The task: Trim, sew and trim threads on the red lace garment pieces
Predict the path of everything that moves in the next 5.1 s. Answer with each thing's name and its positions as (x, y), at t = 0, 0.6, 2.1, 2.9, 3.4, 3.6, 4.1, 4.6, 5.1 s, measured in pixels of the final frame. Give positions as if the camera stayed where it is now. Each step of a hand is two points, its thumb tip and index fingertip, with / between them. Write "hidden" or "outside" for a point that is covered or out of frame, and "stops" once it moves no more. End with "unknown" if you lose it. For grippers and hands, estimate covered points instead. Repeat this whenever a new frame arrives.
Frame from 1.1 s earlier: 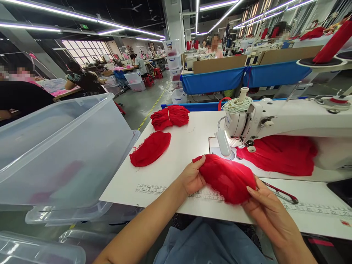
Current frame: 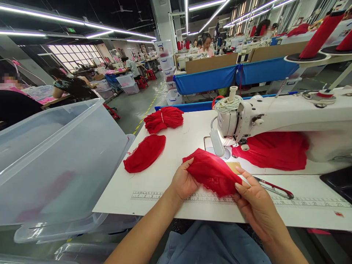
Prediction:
red lace fabric piece: (213, 173) (215, 174) (226, 204) (241, 203) (238, 201) (238, 199) (237, 198) (222, 194) (207, 196)
left hand: (196, 160)/(203, 157) (195, 159)/(197, 156) (220, 196)/(226, 187) (235, 163)/(230, 177) (224, 158)/(226, 168) (226, 159)/(223, 169) (227, 159)/(229, 169) (217, 151)/(215, 161) (205, 145)/(199, 157)
right hand: (234, 182)/(236, 165) (239, 183)/(240, 169) (242, 179)/(235, 176) (250, 167)/(244, 166) (241, 173)/(236, 171) (240, 173)/(239, 174) (236, 170)/(234, 168) (220, 163)/(221, 168) (208, 186)/(207, 194)

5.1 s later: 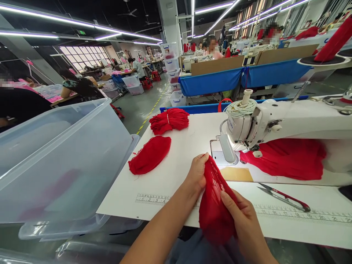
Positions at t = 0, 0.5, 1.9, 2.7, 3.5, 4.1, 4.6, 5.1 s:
red lace fabric piece: (217, 204) (227, 199) (228, 186) (214, 179) (221, 187) (226, 186) (224, 185) (223, 183)
left hand: (215, 149)/(208, 161) (227, 158)/(235, 167) (230, 161)/(230, 163) (215, 154)/(213, 157) (210, 154)/(213, 156) (232, 167)/(232, 164) (232, 165)/(231, 162) (231, 164)/(228, 161)
right hand: (219, 193)/(217, 202) (231, 172)/(231, 177) (233, 170)/(230, 168) (217, 170)/(212, 172) (228, 179)/(231, 184) (232, 171)/(238, 176) (229, 169)/(231, 173) (229, 167)/(229, 173)

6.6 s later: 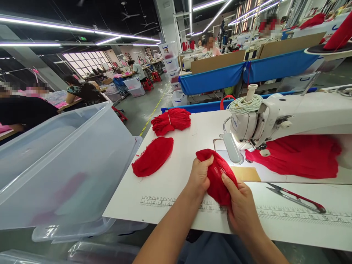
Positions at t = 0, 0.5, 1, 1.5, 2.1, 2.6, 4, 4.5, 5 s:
red lace fabric piece: (218, 177) (216, 179) (226, 176) (222, 175) (228, 177) (228, 179) (224, 169) (223, 170) (220, 169)
left hand: (219, 154)/(213, 156) (208, 151)/(207, 153) (214, 151)/(213, 153) unknown
right hand: (220, 173)/(217, 174) (223, 194)/(220, 192) (239, 180)/(242, 189) (234, 187)/(234, 196) (239, 167)/(243, 177) (236, 167)/(240, 175) (238, 167)/(244, 184) (233, 171)/(239, 183) (240, 170)/(240, 175)

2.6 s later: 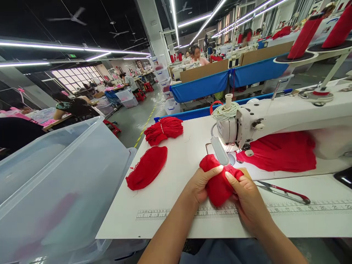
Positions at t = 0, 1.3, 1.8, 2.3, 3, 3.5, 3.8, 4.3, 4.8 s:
red lace fabric piece: (219, 183) (215, 174) (214, 175) (212, 174) (209, 173) (210, 173) (213, 173) (231, 237) (235, 218)
left hand: (224, 167)/(222, 165) (214, 157)/(212, 161) (214, 157)/(212, 162) (213, 157)/(211, 163) (213, 157)/(210, 163) (214, 158)/(210, 163) (215, 158)/(211, 161) (221, 230)/(207, 204) (225, 172)/(221, 173)
right hand: (224, 171)/(230, 177) (227, 170)/(235, 186) (224, 174)/(230, 186) (230, 173)/(231, 178) (230, 170)/(232, 178) (229, 168)/(235, 183) (219, 177)/(224, 178) (231, 208)/(220, 213) (236, 181)/(231, 180)

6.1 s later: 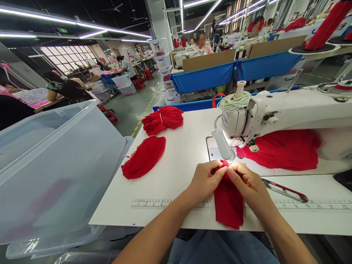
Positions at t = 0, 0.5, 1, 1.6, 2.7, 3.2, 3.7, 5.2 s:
red lace fabric piece: (228, 196) (228, 195) (229, 197) (229, 197) (228, 197) (226, 196) (223, 211) (237, 193)
red-handled thread snips: (283, 190) (283, 190) (282, 190) (249, 177) (247, 175) (296, 246) hidden (260, 177)
left hand: (228, 169)/(223, 178) (226, 163)/(219, 174) (230, 165)/(223, 174) (231, 166)/(227, 172) (229, 165)/(227, 171) (227, 165)/(225, 171) (238, 182)/(235, 184) (231, 172)/(223, 173)
right hand: (227, 169)/(227, 178) (235, 171)/(235, 180) (278, 187)/(278, 183) (253, 183)/(244, 169) (240, 176)/(236, 169) (258, 223)/(272, 245) unknown

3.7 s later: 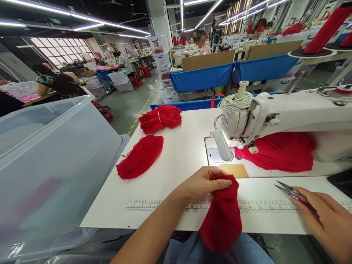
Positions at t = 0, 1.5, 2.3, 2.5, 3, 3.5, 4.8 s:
red lace fabric piece: (222, 213) (236, 195) (234, 196) (234, 196) (232, 195) stops
red-handled thread snips: hidden (260, 179) (249, 179) (248, 179) (242, 179) (241, 178) (239, 180)
left hand: (238, 184)/(235, 186) (231, 173)/(222, 174) (232, 174)/(226, 173) (232, 173)/(228, 172) (229, 169)/(227, 170) stops

